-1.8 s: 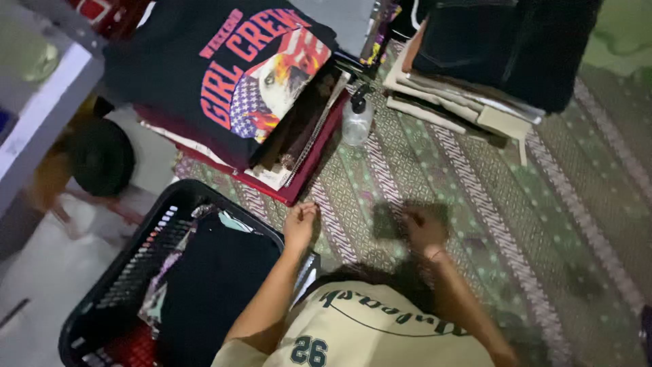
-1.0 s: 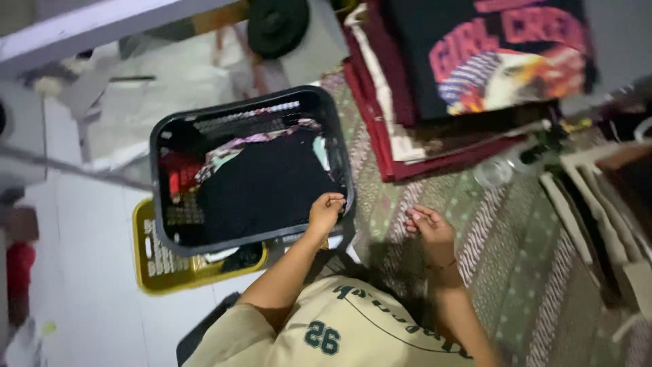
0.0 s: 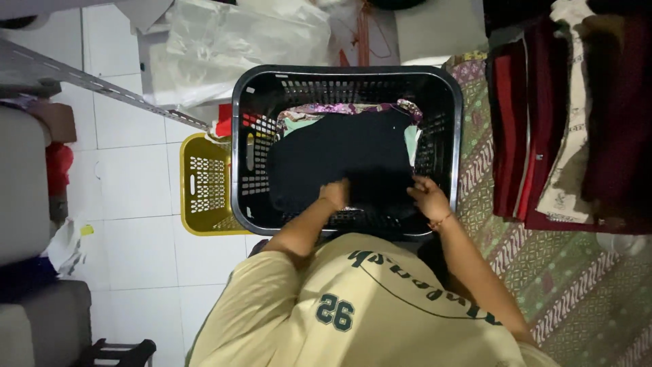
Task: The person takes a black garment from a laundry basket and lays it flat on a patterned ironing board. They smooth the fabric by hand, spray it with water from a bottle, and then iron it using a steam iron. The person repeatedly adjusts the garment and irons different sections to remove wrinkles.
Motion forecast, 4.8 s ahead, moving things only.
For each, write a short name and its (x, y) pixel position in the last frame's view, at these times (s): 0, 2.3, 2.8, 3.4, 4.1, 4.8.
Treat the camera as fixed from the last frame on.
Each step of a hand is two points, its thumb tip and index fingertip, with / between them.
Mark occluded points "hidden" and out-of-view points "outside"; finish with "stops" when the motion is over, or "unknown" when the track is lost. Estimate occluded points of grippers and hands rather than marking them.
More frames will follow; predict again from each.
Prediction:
black trousers: (341, 158) (631, 300) (638, 265) outside outside (627, 338)
left hand: (345, 187)/(345, 191) (579, 208)/(593, 198) (495, 208)/(522, 173) (524, 212)/(528, 203) (550, 303)/(541, 295) (595, 241)/(583, 241)
right hand: (408, 190)/(413, 180) outside (549, 266)/(550, 275) outside (597, 308)/(593, 324) (557, 346)/outside

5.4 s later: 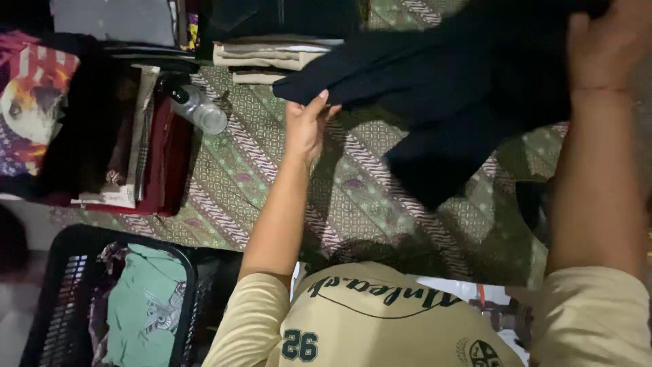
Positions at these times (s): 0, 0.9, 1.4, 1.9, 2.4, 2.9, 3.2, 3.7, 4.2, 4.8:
black trousers: (458, 82) (387, 115) (391, 141) (402, 137) (357, 125) (373, 134) (374, 129) (388, 130) (410, 130) (408, 132)
steam iron with wooden handle: (534, 209) (534, 209) (534, 209) (534, 209) (534, 209) (567, 194) (643, 204) outside stops
left hand: (322, 97)/(318, 85) (275, 152)/(271, 145) (295, 197)/(295, 185) (309, 163)/(307, 150) (275, 148)/(261, 115) (365, 129)/(374, 109) (357, 123)/(358, 99) (356, 105)/(351, 104) (381, 118)/(383, 94) (417, 175)/(418, 171)
right hand: (583, 18)/outside (496, 126)/(496, 120) (472, 164)/(486, 148) (379, 192)/(391, 173) (469, 189)/(476, 182) (563, 180)/(582, 160) outside (569, 167)/(567, 159) (586, 142)/(605, 133) (549, 193)/(557, 180)

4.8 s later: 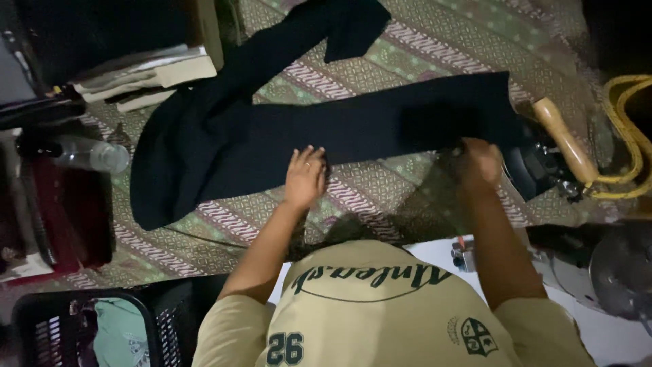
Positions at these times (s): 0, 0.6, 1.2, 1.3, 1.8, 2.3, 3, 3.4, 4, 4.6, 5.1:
black trousers: (306, 127) (310, 150) (299, 162) (301, 166) (302, 144) (299, 137) (280, 139) (259, 144) (273, 139) (292, 137) (296, 141)
steam iron with wooden handle: (550, 155) (543, 158) (545, 168) stops
left hand: (325, 169)/(325, 165) (301, 136)/(294, 123) (247, 142)/(251, 147) (243, 147)/(247, 150) (231, 115)/(233, 120) (264, 125)/(250, 121) (300, 199)/(278, 172) (189, 167)/(135, 159) (243, 223)/(243, 205) (167, 170)/(165, 168) (185, 170)/(159, 155)
right hand: (460, 149)/(464, 135) (560, 121)/(568, 105) (473, 111)/(464, 86) (484, 115)/(479, 102) (514, 86)/(524, 89) (447, 131)/(468, 102) (399, 159)/(424, 132) (347, 152)/(361, 130) (265, 81)/(295, 66) (355, 135)/(365, 132) (339, 110)/(357, 110)

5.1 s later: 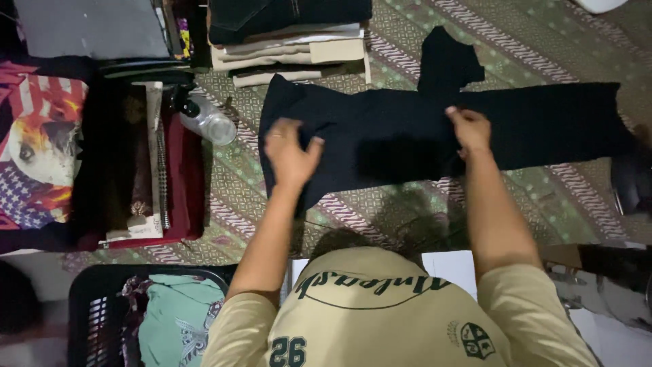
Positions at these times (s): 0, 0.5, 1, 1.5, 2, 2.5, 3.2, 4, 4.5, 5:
black trousers: (418, 133) (428, 122) (446, 136) (461, 143) (470, 141) (460, 138) (436, 146) (446, 147) stops
left hand: (318, 142)/(298, 124) (344, 185)/(344, 169) (404, 159)/(397, 135) (423, 150)/(409, 134) (406, 113)/(399, 91) (384, 90)/(381, 71) (296, 200)/(278, 186) (345, 163)/(334, 122) (325, 169)/(305, 171) (325, 180)/(308, 181)
right hand: (453, 110)/(466, 112) (577, 161)/(568, 154) (561, 145)/(607, 138) (605, 162)/(619, 142) outside outside (416, 198)/(412, 178) (383, 141)/(386, 128) (380, 165)/(373, 149) (386, 182)/(377, 158)

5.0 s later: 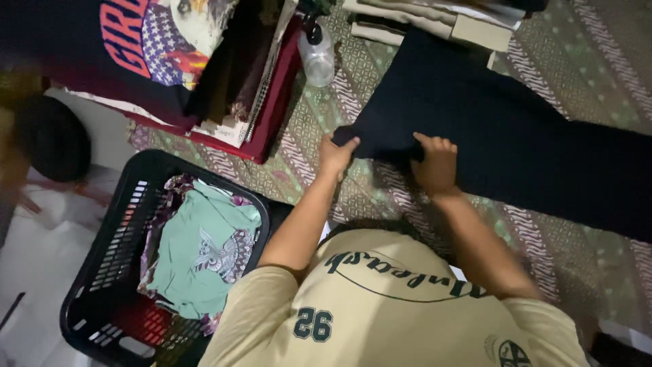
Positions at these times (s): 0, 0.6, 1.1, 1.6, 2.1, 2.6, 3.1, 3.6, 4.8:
black trousers: (489, 143) (492, 149) (492, 143) (516, 145) (513, 152) (518, 164) (491, 194) (487, 200) (501, 213)
left hand: (356, 141)/(338, 138) (358, 147)/(357, 122) (335, 143)/(328, 141) (349, 136)/(338, 116) (398, 166)/(399, 162) (393, 155)/(355, 164) (343, 188)/(322, 186) (360, 115)/(329, 105) (373, 147)/(361, 121)
right hand: (415, 163)/(415, 135) (404, 171)/(398, 151) (480, 190)/(503, 167) (595, 198)/(610, 203) (627, 205)/(643, 212) outside/(643, 243) (646, 250)/(651, 283) (530, 189)/(542, 171) (407, 201)/(399, 198)

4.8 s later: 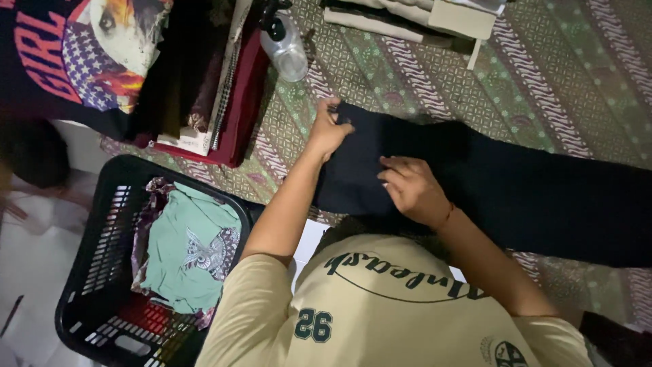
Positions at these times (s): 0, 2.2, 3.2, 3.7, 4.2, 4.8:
black trousers: (479, 189) (512, 104) (494, 118) (499, 119) (507, 126) (500, 124)
left hand: (352, 130)/(339, 104) (323, 130)/(328, 121) (324, 135)/(318, 135) (332, 146)/(314, 136) (444, 176)/(457, 155) (482, 171)/(482, 163)
right hand: (383, 181)/(375, 179) outside (551, 172)/(568, 172) (550, 166)/(576, 167) (601, 177)/(627, 188) outside

